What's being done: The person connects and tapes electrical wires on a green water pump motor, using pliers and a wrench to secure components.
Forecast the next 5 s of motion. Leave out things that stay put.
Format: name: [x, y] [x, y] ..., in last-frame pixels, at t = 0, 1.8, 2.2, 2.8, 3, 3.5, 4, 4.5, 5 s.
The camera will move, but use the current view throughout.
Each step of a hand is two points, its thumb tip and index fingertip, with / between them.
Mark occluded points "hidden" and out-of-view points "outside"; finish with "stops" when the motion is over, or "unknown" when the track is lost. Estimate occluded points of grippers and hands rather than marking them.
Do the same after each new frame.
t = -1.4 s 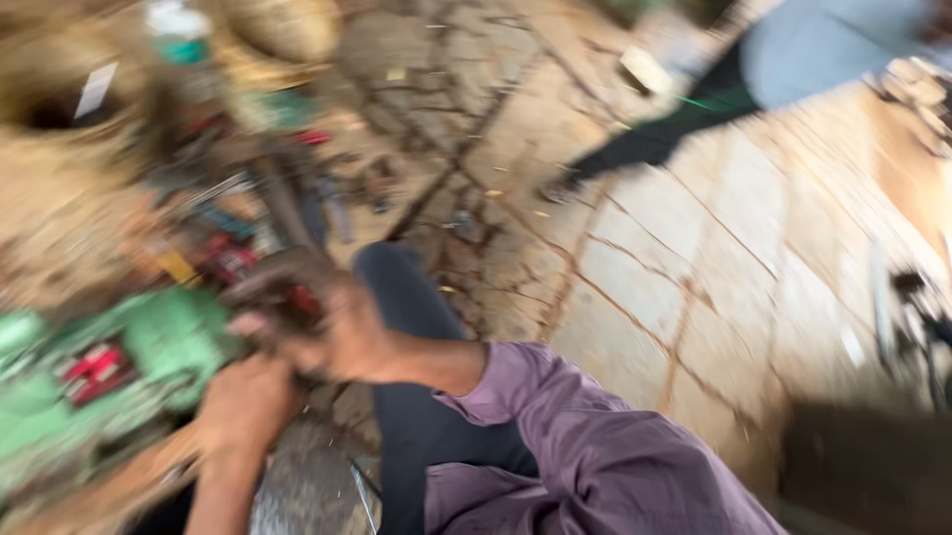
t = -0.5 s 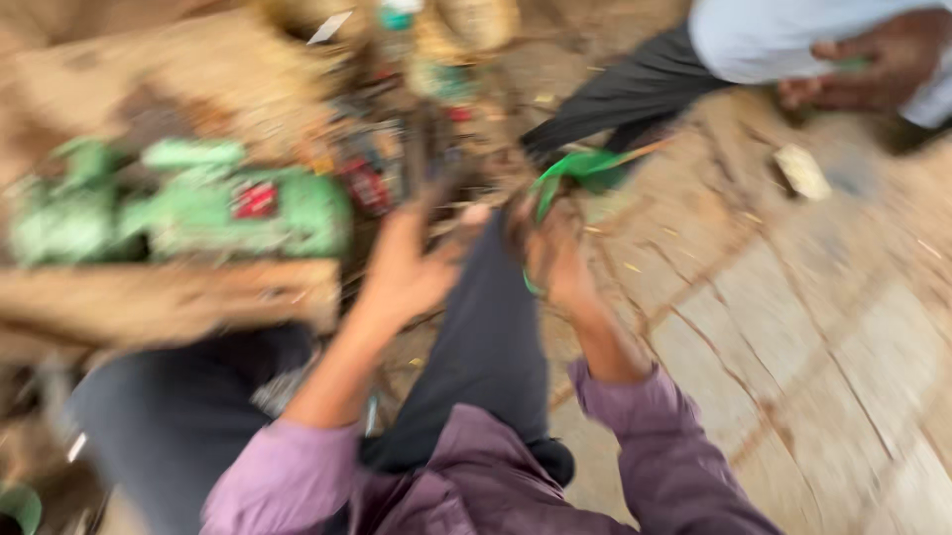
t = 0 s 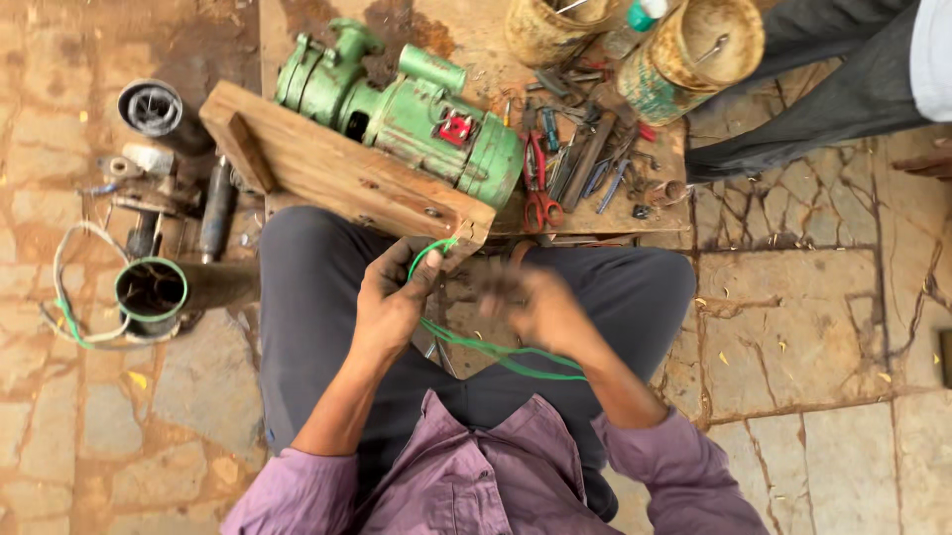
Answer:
green electrical wire: [469, 342] [397, 278] [379, 315] [452, 146] [428, 168] [426, 232] [427, 234] [405, 234] [373, 221]
red-handled pliers: [534, 153] [534, 153] [534, 153] [522, 108] [578, 96] [481, 307] [471, 302] [465, 301] [599, 226]
right hand: [478, 303]/[475, 286] [554, 316]/[557, 326] [536, 254]/[551, 251] [527, 115]/[534, 126] [576, 107]/[577, 100] [489, 361]/[476, 309] [488, 353]/[485, 341] [492, 345]/[470, 340] [579, 251]/[574, 229]

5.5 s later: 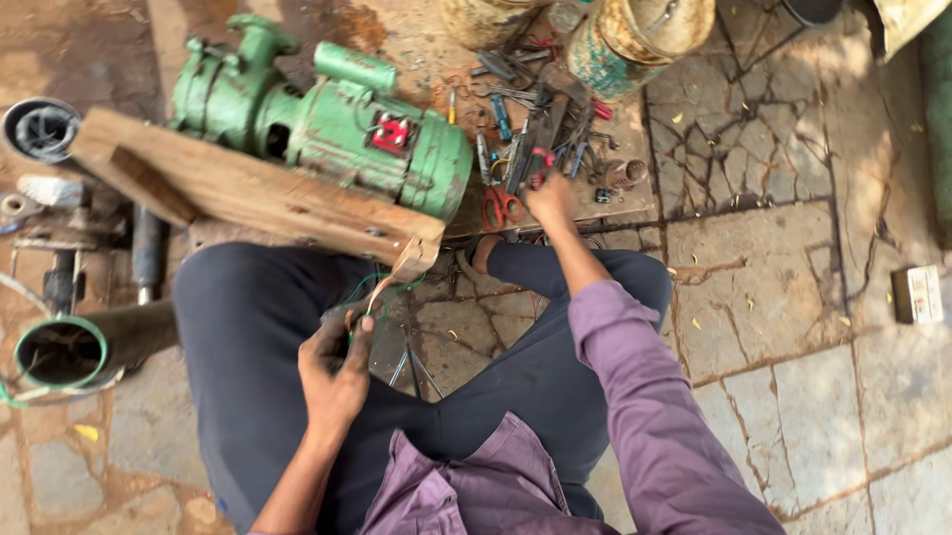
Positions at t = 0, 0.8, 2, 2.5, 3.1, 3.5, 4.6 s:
green electrical wire: [369, 302] [364, 310] [400, 313] [383, 301] [370, 298] [364, 296] [357, 301]
small teal and black tester screwdriver: hidden [527, 116] [471, 306] [528, 155] [528, 138] [484, 132] [488, 129]
left hand: [368, 317]/[370, 306] [370, 312]/[366, 306] [416, 303]/[417, 299] [386, 306]/[386, 303] [378, 300]/[378, 298] [370, 302]/[370, 300] [360, 307]/[358, 301]
right hand: [523, 185]/[543, 179] [489, 152]/[497, 149] [463, 296]/[452, 268] [518, 160]/[530, 153] [518, 141]/[530, 133] [509, 127]/[520, 126] [472, 135]/[491, 127]

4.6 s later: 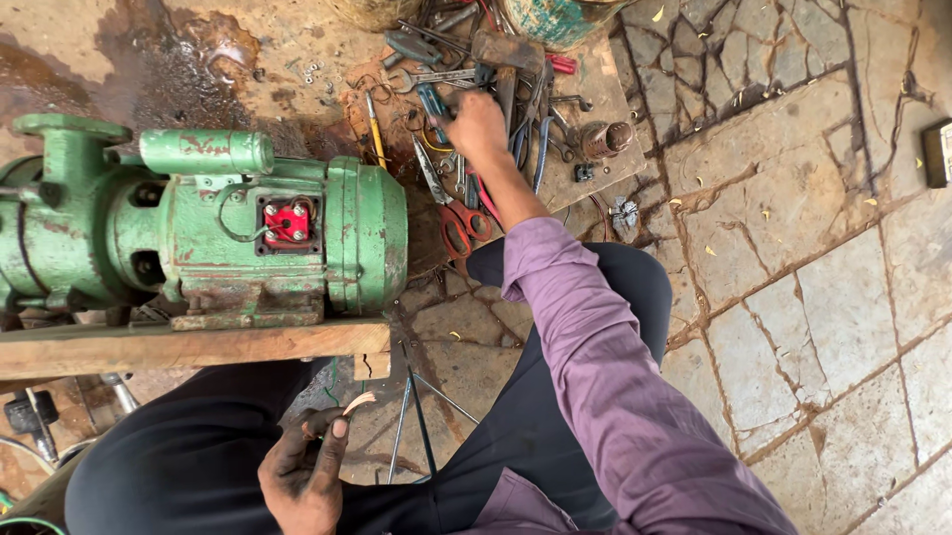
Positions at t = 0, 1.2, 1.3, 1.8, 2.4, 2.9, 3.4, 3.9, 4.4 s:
green electrical wire: [338, 416] outside outside outside [388, 472] [391, 479] [393, 483] [399, 476] [386, 486]
small teal and black tester screwdriver: [449, 110] [443, 489] [444, 481] [433, 511] [437, 464] [426, 479] [430, 488] [435, 482] [431, 469]
left hand: [343, 424]/[339, 416] [403, 524]/[397, 510] [404, 517]/[395, 499] [408, 534]/[399, 518] [413, 472]/[416, 459] [389, 481]/[391, 449] [379, 462]/[388, 471] [384, 463]/[394, 466] [399, 483]/[395, 461]
right hand: [432, 124]/[453, 106] [449, 497]/[454, 462] [451, 487]/[453, 464] [427, 497]/[417, 493] [429, 480]/[412, 439] [417, 488]/[404, 450] [410, 490]/[405, 456] [414, 486]/[410, 454] [418, 472]/[411, 451]

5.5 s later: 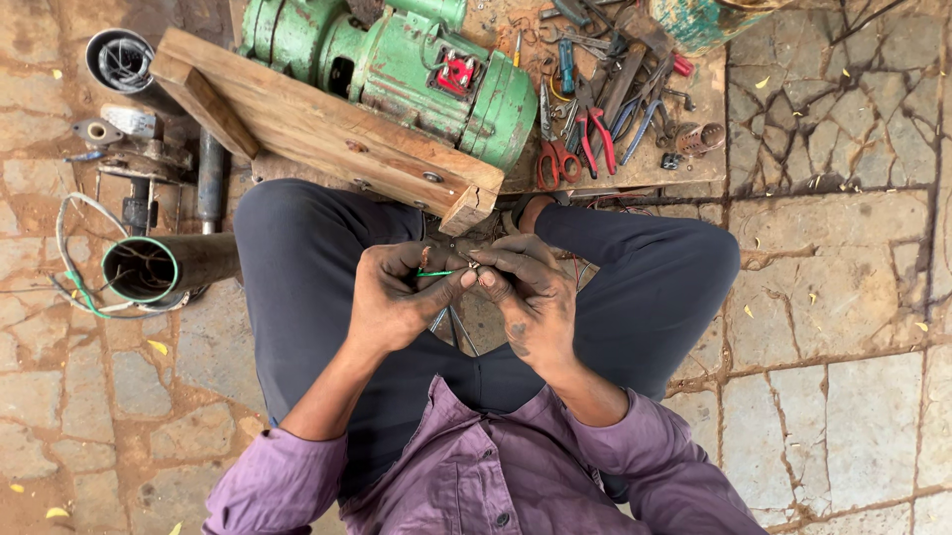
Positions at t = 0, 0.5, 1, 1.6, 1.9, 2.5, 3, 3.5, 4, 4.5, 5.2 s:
green electrical wire: [437, 273] [419, 262] [428, 270] [432, 271] [429, 274] [423, 304] [439, 289] [438, 293] [430, 309] [439, 288] [445, 295]
small teal and black tester screwdriver: [492, 275] [473, 270] [474, 272] [479, 279] [474, 272] [475, 275] [479, 250] [483, 250] [471, 265] [467, 322] [476, 257]
left hand: [470, 276]/[462, 277] [447, 283]/[443, 254] [445, 266]/[440, 248] [449, 274]/[441, 266] [450, 272]/[437, 268] [451, 276]/[455, 282] [467, 295]/[467, 292] [468, 296]/[468, 276] [467, 298]/[462, 289] [446, 279]/[446, 276] [459, 293]/[458, 292]
right hand: [477, 273]/[477, 256] [476, 273]/[460, 244] [473, 277]/[473, 245] [474, 277]/[464, 248] [470, 272]/[461, 251] [471, 275]/[468, 265] [472, 289]/[477, 285] [481, 288]/[481, 287] [476, 289]/[482, 287] [478, 283]/[466, 278] [473, 271]/[477, 279]

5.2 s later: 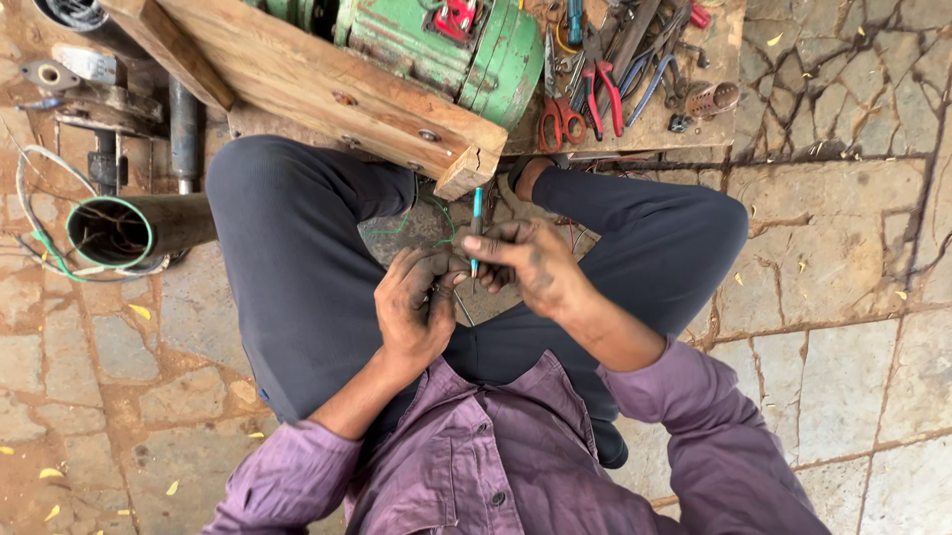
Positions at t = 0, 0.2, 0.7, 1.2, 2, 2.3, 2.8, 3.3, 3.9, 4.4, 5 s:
green electrical wire: [443, 273] [444, 280] [451, 282] [444, 266] [450, 278] [445, 265] [438, 259] [441, 259] [424, 279] [444, 284] [393, 259]
small teal and black tester screwdriver: [476, 232] [480, 240] [485, 243] [478, 310] [477, 234] [471, 275] [473, 247] [482, 260] [481, 275] [487, 272] [505, 296]
left hand: [458, 271]/[457, 271] [467, 281]/[462, 275] [472, 284]/[469, 271] [446, 278]/[454, 260] [462, 280]/[462, 269] [448, 278]/[450, 261] [458, 262]/[454, 255] [457, 262]/[451, 250] [462, 271]/[455, 260] [463, 266]/[461, 259] [457, 286]/[469, 247]
right hand: [472, 247]/[476, 256] [478, 248]/[470, 251] [500, 276]/[473, 252] [474, 289]/[468, 274] [471, 222]/[474, 245] [459, 240]/[462, 268] [471, 249]/[472, 225] [485, 265]/[480, 240] [489, 283]/[486, 261] [491, 269]/[478, 285] [498, 256]/[486, 291]

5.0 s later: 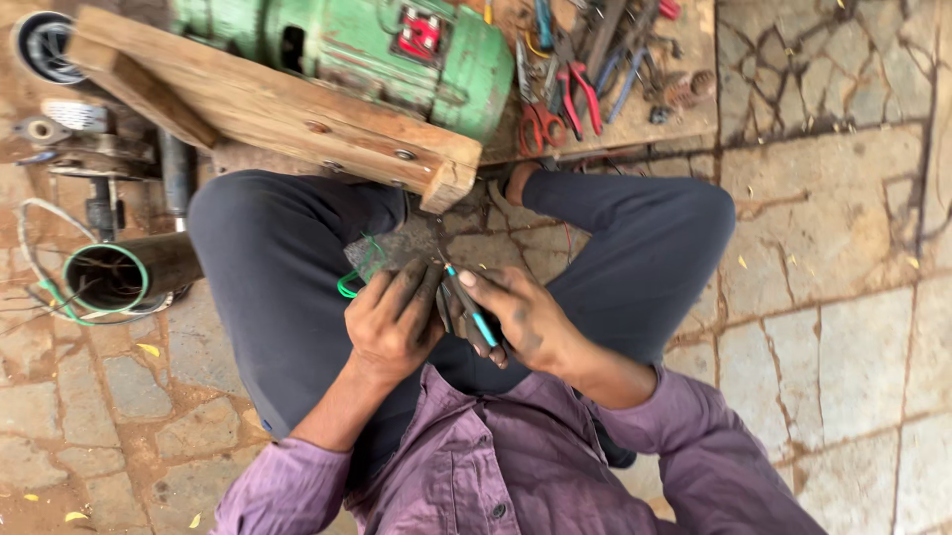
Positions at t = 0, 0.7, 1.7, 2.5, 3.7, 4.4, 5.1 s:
green electrical wire: [364, 281] [378, 247] [366, 238] [422, 225] [392, 279] [407, 283] [423, 287]
small teal and black tester screwdriver: [472, 308] [424, 239] [570, 77] [575, 69] stops
left hand: [433, 301]/[438, 261] [397, 242]/[392, 234] [383, 224]/[383, 209] [392, 199]/[404, 202] [415, 300]/[420, 296] unknown
right hand: [467, 267]/[461, 303] [547, 115]/[579, 99] [561, 88]/[572, 82] [460, 241]/[451, 234] outside [621, 50]/[637, 25] [705, 16]/[718, 11]

